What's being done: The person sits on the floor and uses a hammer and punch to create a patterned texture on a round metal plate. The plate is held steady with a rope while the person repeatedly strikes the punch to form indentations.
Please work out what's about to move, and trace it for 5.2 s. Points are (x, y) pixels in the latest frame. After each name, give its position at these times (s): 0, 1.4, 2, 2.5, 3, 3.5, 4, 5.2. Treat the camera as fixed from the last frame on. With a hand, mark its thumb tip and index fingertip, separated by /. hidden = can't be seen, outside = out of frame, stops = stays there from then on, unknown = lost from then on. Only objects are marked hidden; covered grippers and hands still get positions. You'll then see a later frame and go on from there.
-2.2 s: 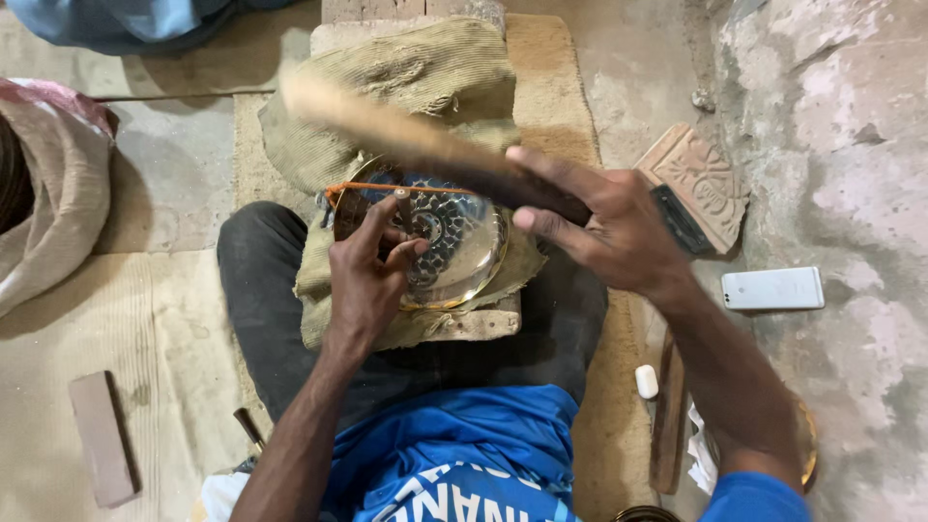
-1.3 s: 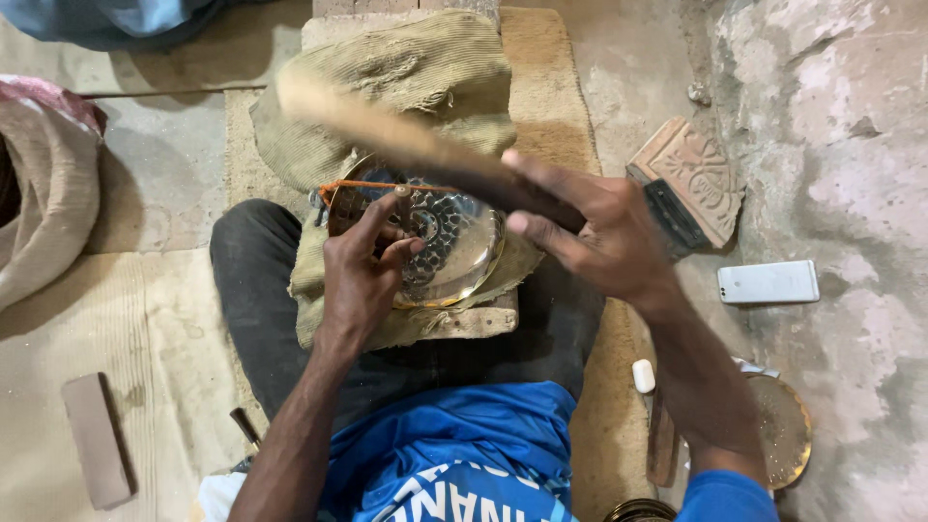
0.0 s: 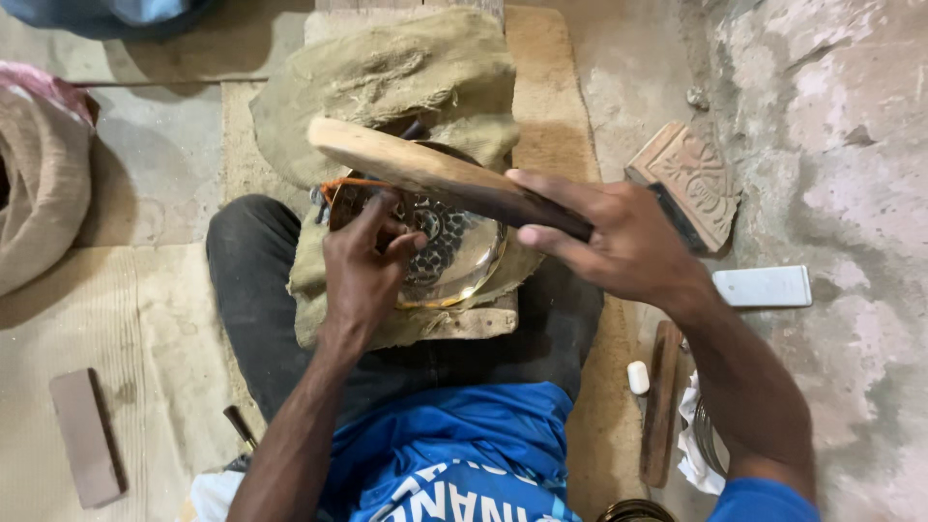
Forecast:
wooden mallet stick: (452, 180) (486, 176) (540, 153) (525, 161) (475, 173) (489, 161) (633, 181) hidden
dark metal punch: (405, 215) (439, 202) (444, 202) (446, 202) (440, 206) (442, 196) (155, 334) hidden
left hand: (414, 226)/(404, 190) (433, 234)/(441, 179) (426, 232)/(439, 178) (424, 232)/(442, 182) (425, 230)/(444, 182) (429, 224)/(441, 169) (207, 348)/(161, 309) (336, 421)/(324, 387)
right hand: (526, 239)/(516, 181) (547, 235)/(531, 177) (542, 218)/(557, 172) (531, 220)/(552, 168) (541, 230)/(535, 177) (542, 218)/(545, 177) (598, 239)/(627, 223) (566, 373)/(564, 379)

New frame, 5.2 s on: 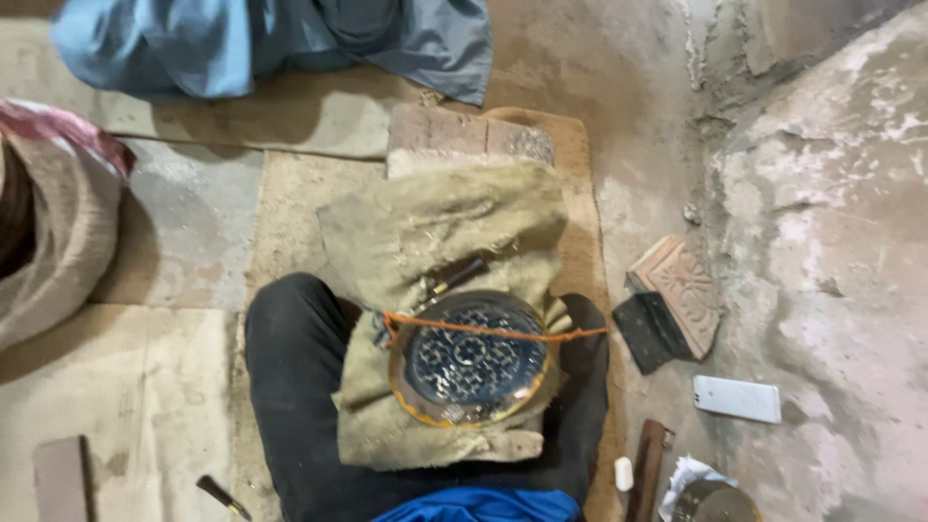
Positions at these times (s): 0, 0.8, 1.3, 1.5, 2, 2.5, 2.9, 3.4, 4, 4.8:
wooden mallet stick: hidden hidden hidden hidden (644, 373) (587, 308) (577, 306) (489, 281) (458, 217) (447, 235)
red-tipped metal punch: hidden hidden hidden hidden (217, 364) (417, 340) (399, 330) (409, 341) (400, 335) (397, 333)
left hand: (316, 487)/(307, 448) (291, 479)/(286, 458) (291, 488)/(285, 479) (278, 506)/(273, 499) (212, 360)/(213, 340) (429, 351)/(413, 307) (432, 355)/(415, 323) (427, 357)/(414, 324) (424, 354)/(403, 334) (422, 352)/(400, 331)
right hand: (550, 454)/(546, 459) (531, 460)/(535, 465) (548, 453)/(557, 457) (553, 423)/(562, 426) (599, 394)/(611, 390) (553, 370)/(576, 356) (555, 374)/(573, 358) (576, 350)/(568, 313) (561, 294)/(522, 263) (563, 284)/(536, 264)

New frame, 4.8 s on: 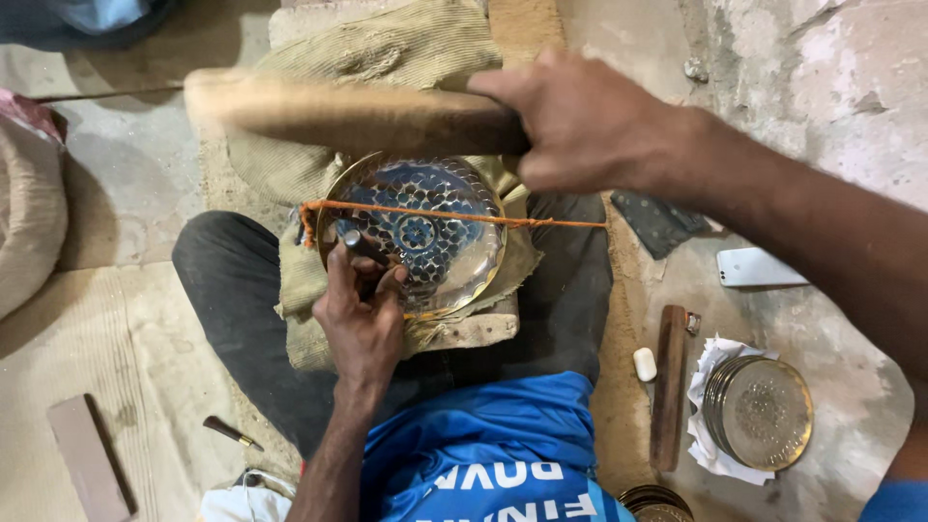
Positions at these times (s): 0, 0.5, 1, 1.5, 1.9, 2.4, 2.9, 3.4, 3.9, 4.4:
wooden mallet stick: (370, 116) (480, 166) (434, 180) (375, 99) (476, 191) (549, 279) (615, 357) (577, 311) (532, 250) (596, 218)
red-tipped metal punch: (364, 249) (368, 255) (370, 252) (367, 251) (361, 268) (465, 270) (483, 292) (445, 246) (438, 247) (445, 243)
left hand: (397, 267)/(365, 246) (401, 268)/(365, 237) (398, 270)/(368, 235) (397, 266)/(365, 234) (391, 257)/(347, 229) (450, 280)/(496, 250) (449, 303)/(497, 279) (439, 279)/(465, 218) (435, 276)/(449, 219) (435, 272)/(448, 215)
right hand: (515, 148)/(482, 133) (546, 144)/(538, 139) (542, 169)/(513, 162) (508, 164)/(500, 144) (570, 179)/(554, 162) (541, 351)/(559, 313) (543, 402)/(555, 388) (561, 372)/(584, 335) (578, 288)/(587, 247) (576, 289)/(588, 262)

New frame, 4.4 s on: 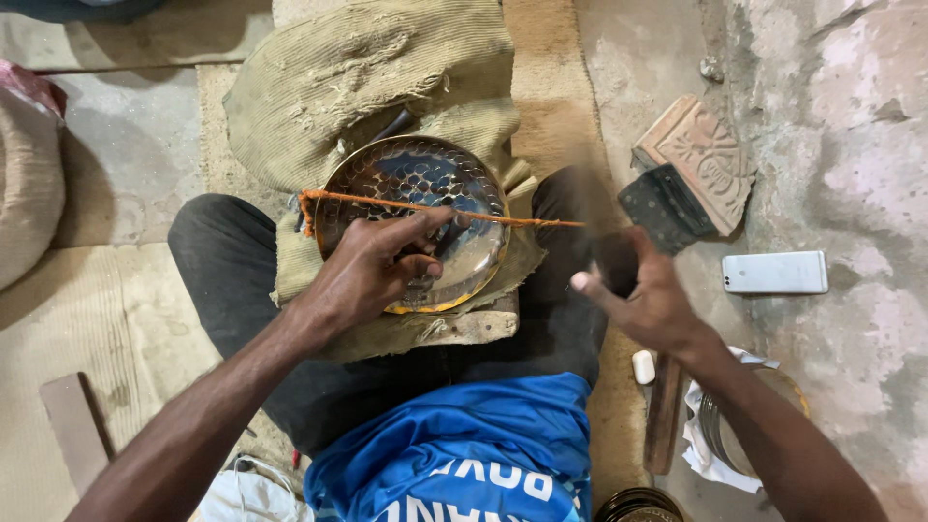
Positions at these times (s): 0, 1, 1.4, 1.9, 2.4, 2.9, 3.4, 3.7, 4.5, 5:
wooden mallet stick: (602, 218) (597, 209) (561, 201) (534, 196) (601, 172) (522, 207) (533, 204) (522, 228) (593, 264) (589, 152)
red-tipped metal punch: (447, 236) (452, 238) (445, 231) (443, 230) (446, 230) (444, 233) (450, 234) (448, 240) (432, 223) (434, 227)
left hand: (435, 266)/(451, 208) (440, 266)/(463, 211) (440, 261)/(447, 204) (443, 262)/(444, 202) (443, 262)/(445, 201) (447, 263)/(447, 207) (443, 266)/(450, 208) (443, 266)/(452, 212) (438, 258)/(450, 199) (434, 260)/(432, 199)
right hand: (578, 288)/(592, 261) (582, 291)/(590, 239) (608, 239)/(607, 197) (602, 222)/(593, 178) (607, 235)/(604, 192) (596, 242)/(593, 202) (582, 255)/(582, 217) (586, 278)/(583, 229) (571, 312)/(595, 290) (573, 265)/(575, 197)

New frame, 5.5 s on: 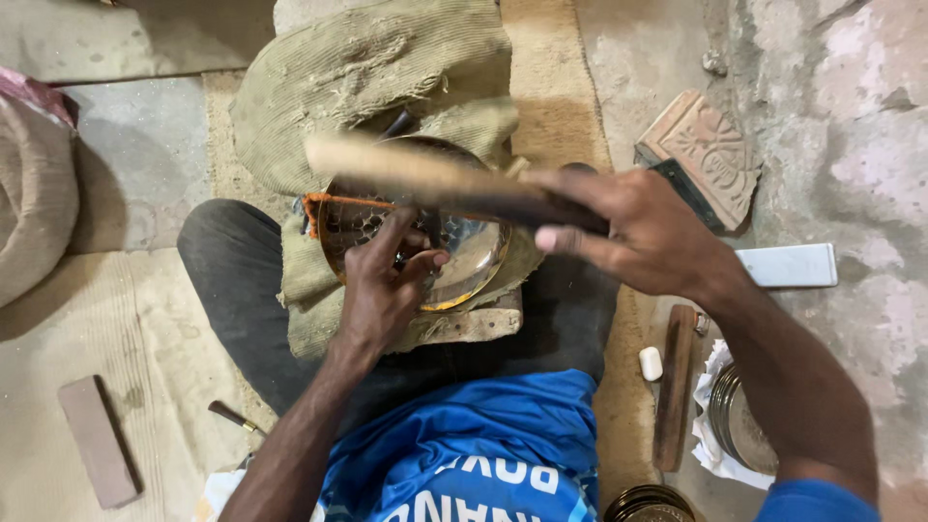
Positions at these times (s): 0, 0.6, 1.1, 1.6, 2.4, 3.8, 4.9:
wooden mallet stick: (461, 186) (464, 193) (468, 138) (469, 202) (470, 141) (439, 138) (415, 119)
red-tipped metal punch: (432, 226) (433, 228) (436, 223) (436, 231) (425, 222) (427, 218) (414, 223)
left hand: (435, 252)/(428, 200) (431, 249)/(427, 198) (427, 255)/(430, 201) (440, 256)/(434, 204) (432, 242)/(433, 205) (431, 242)/(434, 211) (437, 239)/(423, 223)
right hand: (540, 233)/(520, 177) (541, 232)/(522, 167) (549, 218)/(532, 156) (548, 252)/(530, 183) (562, 229)/(547, 151) (543, 230)/(517, 167) (535, 212)/(522, 135)

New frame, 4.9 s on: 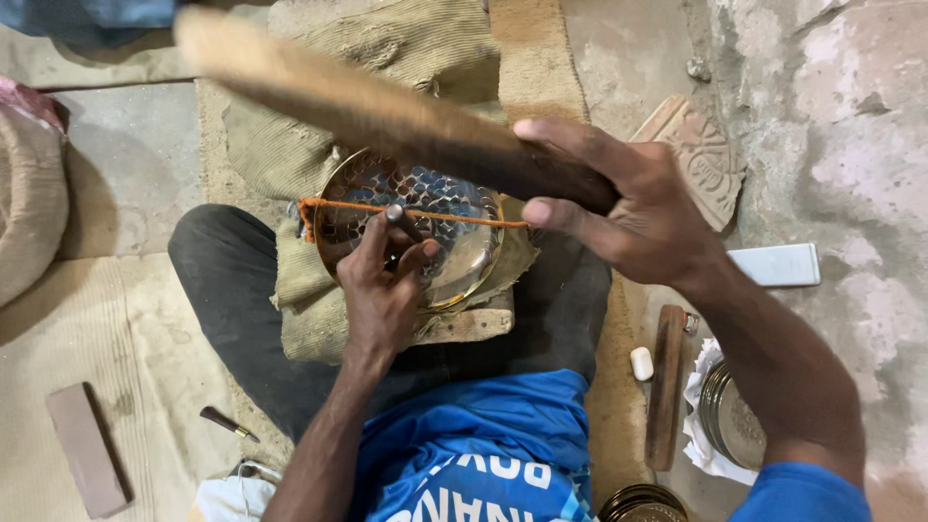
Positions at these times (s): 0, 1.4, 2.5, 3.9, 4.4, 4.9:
wooden mallet stick: (406, 123) (415, 175) (425, 203) (623, 143) (611, 155) (508, 167)
red-tipped metal punch: (406, 226) (401, 224) (402, 235) (288, 124) (437, 204) (445, 209)
orange rope: (450, 218) (450, 218) (450, 218) (463, 149) (438, 169) (438, 169)
left hand: (430, 242)/(416, 226) (428, 238)/(410, 220) (430, 241)/(413, 218) (311, 152)/(300, 86) (427, 237)/(437, 179) (431, 239)/(448, 179)
right hand: (525, 214)/(512, 139) (495, 222)/(474, 162) (494, 246)/(470, 177) (596, 188)/(608, 156) (569, 238)/(593, 225) (544, 240)/(557, 185)

